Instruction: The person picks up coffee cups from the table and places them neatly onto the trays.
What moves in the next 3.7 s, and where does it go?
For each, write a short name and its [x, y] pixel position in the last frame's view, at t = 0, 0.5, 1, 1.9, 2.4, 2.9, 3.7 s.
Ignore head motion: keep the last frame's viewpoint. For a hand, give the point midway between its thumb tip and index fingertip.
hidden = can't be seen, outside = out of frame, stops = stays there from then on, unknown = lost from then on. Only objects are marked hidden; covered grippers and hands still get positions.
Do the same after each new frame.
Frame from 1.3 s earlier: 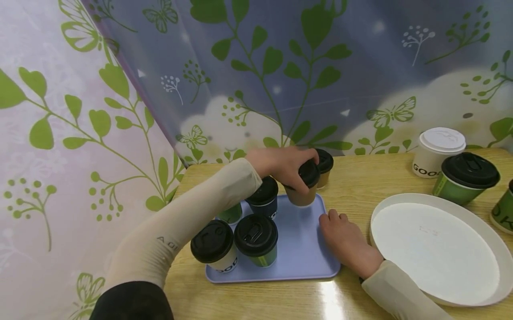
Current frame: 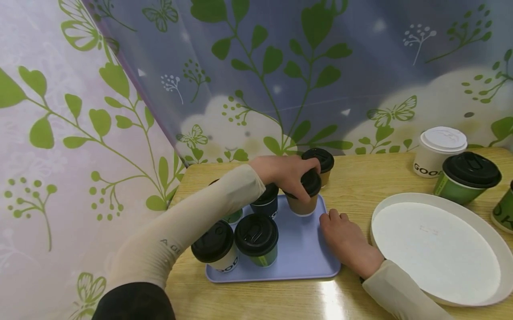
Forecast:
left hand: [311, 185] [315, 189] [313, 195] [315, 192] [313, 191] [313, 192] [322, 164]

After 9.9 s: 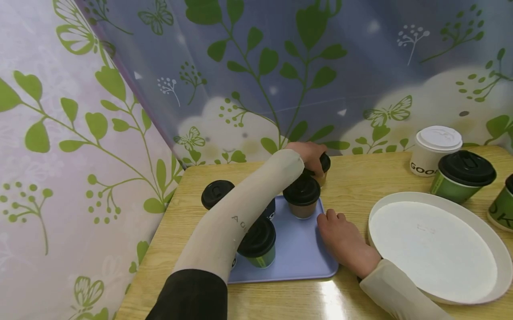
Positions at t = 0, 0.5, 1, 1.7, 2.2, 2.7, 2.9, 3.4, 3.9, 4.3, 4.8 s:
brown paper cup with black lid: [320, 168] [319, 168] [321, 164] [325, 163] [327, 165] [327, 165] [327, 165] [332, 165] [334, 167] [332, 166] [337, 165]
left hand: [323, 163] [323, 163] [329, 157] [333, 157] [334, 158] [335, 157] [335, 157] [341, 159] stops

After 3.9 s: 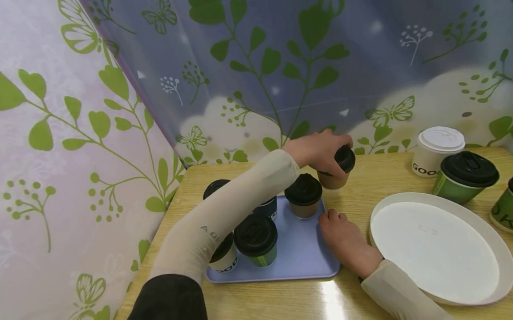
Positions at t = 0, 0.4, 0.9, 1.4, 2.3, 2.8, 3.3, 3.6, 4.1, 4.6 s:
brown paper cup with black lid: [336, 167] [334, 165] [339, 164] [337, 170] [322, 181] [316, 188] [313, 199] [310, 205] [308, 214] [305, 223]
left hand: [346, 162] [343, 161] [345, 161] [343, 167] [329, 177] [323, 185] [319, 196] [317, 202] [313, 210] [311, 217]

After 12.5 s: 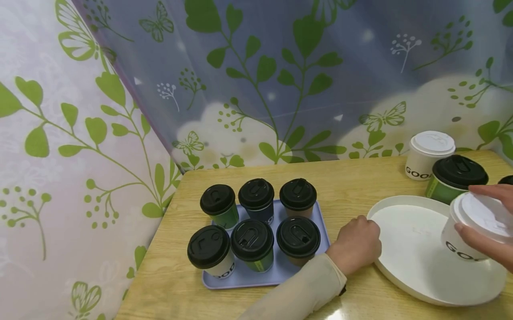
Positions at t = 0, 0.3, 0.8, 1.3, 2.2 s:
white paper cup with white lid: hidden [460, 218] [442, 209] [431, 205] [435, 204]

